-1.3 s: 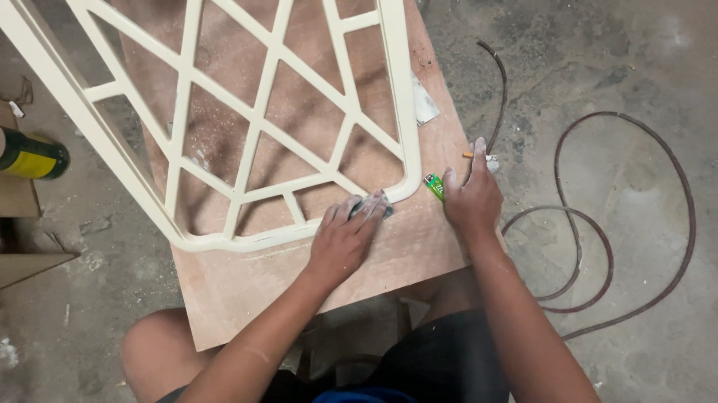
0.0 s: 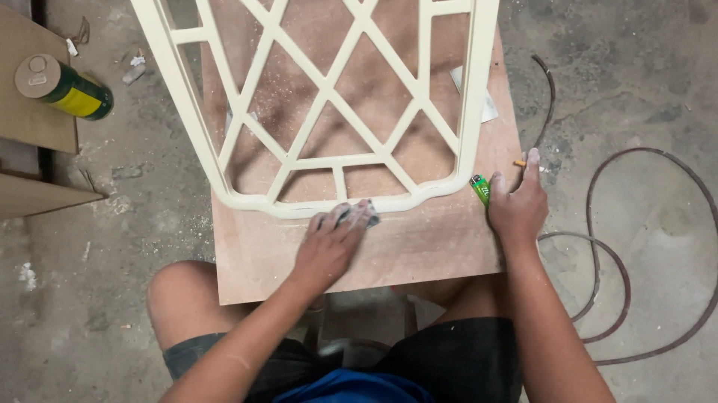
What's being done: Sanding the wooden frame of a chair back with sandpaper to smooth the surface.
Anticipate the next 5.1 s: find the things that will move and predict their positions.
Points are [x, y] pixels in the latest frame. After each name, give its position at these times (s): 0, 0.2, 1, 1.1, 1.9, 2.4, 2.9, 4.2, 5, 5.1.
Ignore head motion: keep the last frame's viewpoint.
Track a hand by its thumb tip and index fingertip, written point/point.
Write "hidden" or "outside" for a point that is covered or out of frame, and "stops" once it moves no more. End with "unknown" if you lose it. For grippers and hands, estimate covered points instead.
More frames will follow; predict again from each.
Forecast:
folded gray sandpaper: [365, 215] [384, 215] [317, 220] [289, 222] [275, 224] [257, 216] [272, 217] [294, 183] outside outside
cigarette with orange filter: [523, 165] [522, 166] [523, 164] [522, 163] [524, 164] [523, 164] [525, 162] [518, 165] [498, 61] [496, 61]
left hand: [358, 237]/[373, 216] [377, 236]/[388, 219] [317, 244]/[333, 215] [292, 246]/[310, 214] [280, 241]/[283, 211] [268, 234]/[267, 205] [277, 239]/[278, 208] [296, 191]/[301, 167] outside outside
right hand: [499, 176]/[534, 151] [499, 177]/[534, 150] [500, 175]/[533, 150] [500, 175]/[535, 149] [501, 174]/[535, 149] [501, 173]/[536, 150] [503, 172]/[536, 150] [496, 175]/[529, 154] [481, 56]/[507, 39] [481, 57]/[504, 39]

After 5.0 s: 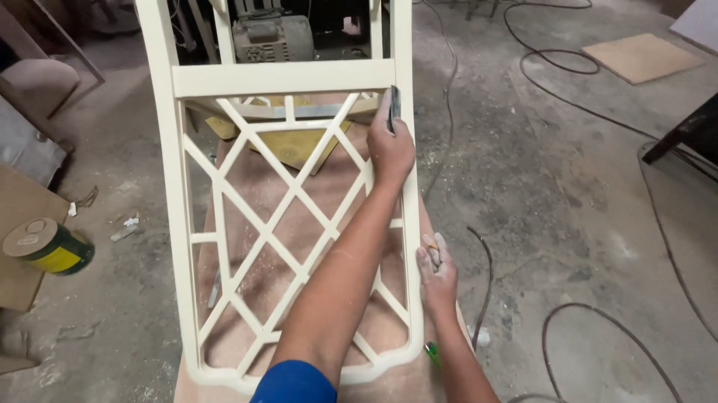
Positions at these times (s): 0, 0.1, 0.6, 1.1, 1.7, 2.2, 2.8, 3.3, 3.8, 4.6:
folded gray sandpaper: [395, 107] [396, 108] [401, 108] [404, 113] [405, 119] [411, 109] [412, 155] [412, 161] [409, 246] [415, 270]
cigarette with orange filter: [433, 251] [431, 251] [438, 254] [439, 256] [440, 259] [443, 260] stops
left hand: [395, 121]/[387, 89] [395, 121]/[387, 89] [406, 118]/[398, 93] [409, 123]/[399, 97] [410, 131]/[401, 108] [415, 125]/[407, 100] [417, 171]/[408, 146] [420, 184]/[408, 155] [411, 263]/[405, 236] [417, 291]/[411, 261]
right hand: [420, 249]/[437, 236] [420, 250]/[435, 235] [423, 257]/[442, 243] [423, 257]/[442, 244] [426, 258]/[444, 246] [429, 258]/[446, 247] [431, 260]/[449, 248] [434, 258]/[449, 246] [435, 260]/[444, 248] [436, 258]/[451, 247]

